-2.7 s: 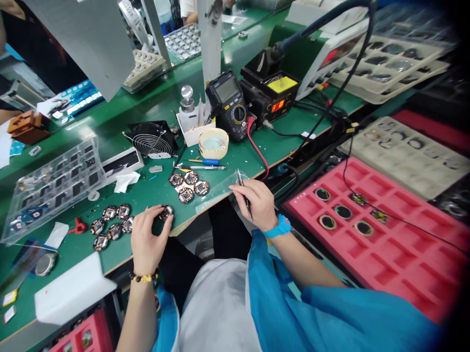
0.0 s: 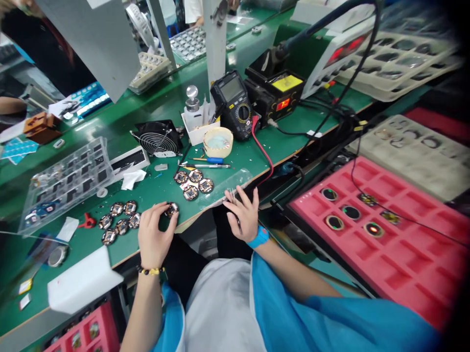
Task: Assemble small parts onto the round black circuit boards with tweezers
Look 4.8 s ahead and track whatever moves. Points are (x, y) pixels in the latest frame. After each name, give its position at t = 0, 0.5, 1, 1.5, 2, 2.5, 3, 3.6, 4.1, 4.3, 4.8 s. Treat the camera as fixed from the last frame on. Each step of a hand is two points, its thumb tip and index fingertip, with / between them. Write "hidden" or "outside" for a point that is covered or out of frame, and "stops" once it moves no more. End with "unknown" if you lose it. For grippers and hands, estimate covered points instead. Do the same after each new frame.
metal tweezers: (234, 210) (238, 212) (243, 208) (258, 165) (249, 172) (247, 171) (263, 183) (209, 211) (211, 212) (208, 212) (201, 210)
round black circuit board: (172, 210) (172, 211) (171, 210) (171, 210) (172, 211) (136, 197) stops
round black circuit board: (191, 193) (191, 193) (191, 193) (191, 193) (191, 193) (191, 193) (188, 197) (183, 207) stops
left hand: (176, 214)/(172, 207) (169, 212)/(172, 210) (153, 205)/(155, 206) (88, 161)/(86, 159) (171, 212)/(165, 196) (144, 196)/(142, 187) (192, 202)/(186, 189) (189, 213)/(177, 193) (192, 215)/(180, 193) (190, 213)/(179, 192) (187, 213)/(176, 194)
right hand: (232, 212)/(224, 203) (230, 212)/(223, 205) (235, 211)/(227, 204) (250, 164)/(240, 155) (243, 168)/(235, 161) (242, 169)/(234, 162) (248, 180)/(242, 170) (198, 212)/(189, 211) (199, 214)/(192, 211) (196, 214)/(188, 212) (192, 209)/(183, 209)

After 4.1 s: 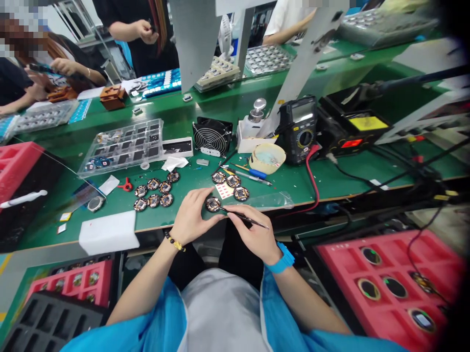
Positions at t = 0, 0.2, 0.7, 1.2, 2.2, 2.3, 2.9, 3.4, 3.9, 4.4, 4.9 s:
metal tweezers: (245, 218) (242, 217) (234, 213) (229, 216) (230, 221) (231, 221) (232, 220) (268, 207) (264, 205) (252, 214) (231, 213)
round black circuit board: (212, 204) (212, 204) (211, 204) (209, 203) (212, 206) (213, 206) (213, 203) (200, 194) (185, 186) stops
round black circuit board: (219, 177) (219, 177) (219, 177) (219, 177) (219, 177) (219, 177) (219, 177) (219, 177) (221, 175) (211, 202) (211, 205)
left hand: (221, 214)/(218, 189) (219, 211)/(216, 188) (216, 210)/(213, 189) (214, 208)/(213, 195) (209, 203)/(213, 203) (207, 200)/(211, 200) (163, 143)/(167, 140) (202, 202)/(203, 196) (226, 193)/(224, 182) (217, 212)/(212, 196) (218, 214)/(210, 192)
right hand: (231, 215)/(225, 210) (228, 214)/(222, 209) (224, 209)/(216, 205) (222, 212)/(212, 208) (222, 212)/(213, 206) (221, 212)/(213, 207) (223, 211)/(215, 206) (251, 200)/(248, 194) (253, 200)/(248, 194) (239, 208)/(232, 202) (223, 210)/(214, 207)

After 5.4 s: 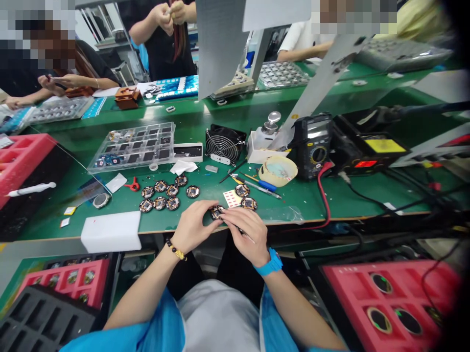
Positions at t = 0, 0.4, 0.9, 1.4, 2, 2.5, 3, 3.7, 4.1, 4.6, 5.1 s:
metal tweezers: (238, 227) (236, 232) (238, 233) (240, 235) (245, 234) (275, 236) (293, 236) (254, 230) (249, 234) stops
round black circuit board: (217, 211) (217, 212) (218, 215) (217, 216) (219, 214) (205, 186) stops
round black circuit board: (249, 204) (249, 204) (249, 204) (249, 204) (249, 204) (249, 204) (243, 209) (229, 212) (226, 210) stops
left hand: (220, 220)/(219, 205) (220, 219)/(220, 205) (216, 214)/(219, 208) (201, 194)/(203, 192) (189, 162)/(189, 158) (210, 193)/(214, 189) (251, 218)/(250, 214) (234, 219)/(232, 206) (231, 217)/(232, 203) stops
right hand: (228, 221)/(220, 216) (228, 221)/(219, 219) (227, 222)/(219, 220) (228, 223)/(222, 220) (232, 223)/(227, 218) (258, 224)/(255, 218) (277, 227)/(274, 220) (243, 222)/(237, 216) (239, 224)/(232, 219) stops

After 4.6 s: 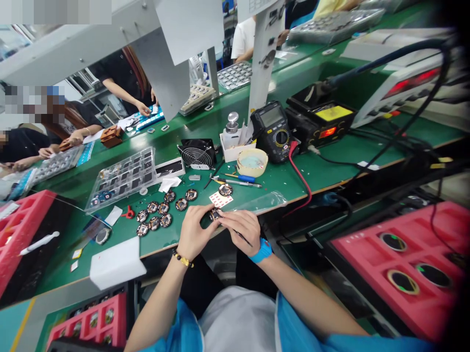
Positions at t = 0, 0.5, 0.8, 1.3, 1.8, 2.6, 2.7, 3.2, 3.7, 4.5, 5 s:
metal tweezers: (236, 232) (235, 232) (238, 232) (236, 231) (240, 227) (263, 216) (266, 217) (262, 221) (240, 220) (241, 231) (242, 232)
round black circuit board: (215, 215) (214, 215) (216, 217) (214, 216) (215, 216) (178, 216) stops
round black circuit board: (225, 190) (225, 190) (225, 190) (225, 190) (225, 190) (225, 190) (225, 192) (213, 213) (215, 218) stops
left hand: (219, 219)/(215, 206) (216, 219)/(216, 208) (211, 212)/(216, 212) (147, 165)/(151, 164) (199, 200)/(198, 195) (216, 208)/(214, 198) (229, 202)/(224, 194) (215, 219)/(215, 204) (220, 226)/(209, 200) (217, 221)/(212, 206) (208, 216)/(209, 209)
right hand: (228, 223)/(218, 221) (226, 222)/(217, 222) (225, 222)/(217, 221) (225, 223)/(217, 222) (230, 221)/(223, 218) (249, 213)/(243, 207) (253, 215)/(246, 209) (247, 220)/(239, 216) (224, 221)/(215, 218) (223, 221)/(215, 222) (223, 223)/(216, 224)

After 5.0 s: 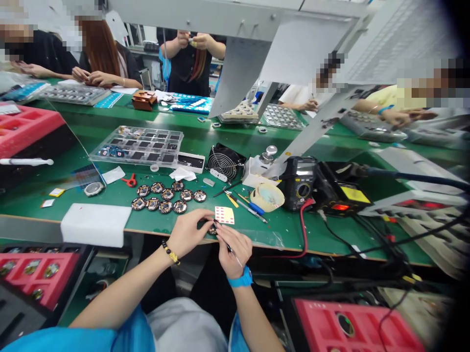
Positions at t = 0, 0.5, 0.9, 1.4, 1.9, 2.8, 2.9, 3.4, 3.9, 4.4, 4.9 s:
metal tweezers: (230, 249) (228, 247) (242, 238) (240, 233) (238, 228) stops
round black circuit board: (214, 228) (213, 226) (216, 229) (213, 228) (192, 213) (192, 166) (193, 165) (194, 167) stops
left hand: (210, 221)/(215, 215) (171, 148)/(175, 143) (183, 157)/(186, 154) (216, 237)/(218, 217) (198, 220)/(201, 203) (198, 174)/(195, 159) (198, 175)/(195, 160) (198, 175)/(197, 161) (197, 175)/(197, 163) (198, 177)/(197, 167) (199, 178)/(197, 166)
right hand: (221, 234)/(215, 231) (220, 233)/(216, 231) (233, 232)/(229, 225) (239, 211)/(235, 210) (225, 232)/(225, 215) (199, 164)/(192, 160) (200, 164)/(192, 160) (201, 168)/(194, 164) (200, 169)/(193, 166) (199, 171)/(192, 168) (201, 171)/(192, 170)

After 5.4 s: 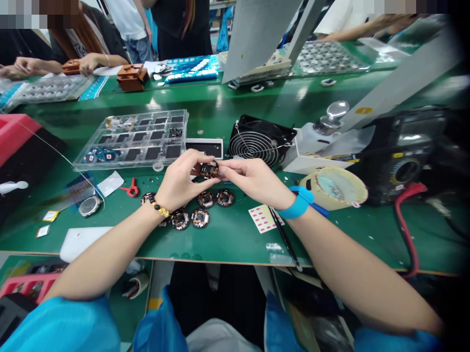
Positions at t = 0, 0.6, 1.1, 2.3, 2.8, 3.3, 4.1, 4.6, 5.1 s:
round black circuit board: (209, 169) (210, 169) (209, 167) (208, 169) (210, 171) (206, 168) (205, 163) (208, 164) (204, 160)
left hand: (220, 180)/(213, 161) (220, 180)/(214, 161) (218, 178)/(213, 158) (213, 178)/(214, 161) (213, 172)/(212, 163) (209, 170)/(203, 163) (208, 163)/(199, 158) (212, 164)/(206, 157) (209, 161)/(202, 157)
right hand: (220, 169)/(208, 166) (220, 168)/(209, 163) (220, 167)/(217, 169) (221, 172)/(219, 172) (223, 170)/(220, 172) (221, 173)/(217, 175) (224, 167)/(218, 167) (219, 161)/(213, 165) (215, 165)/(214, 166)

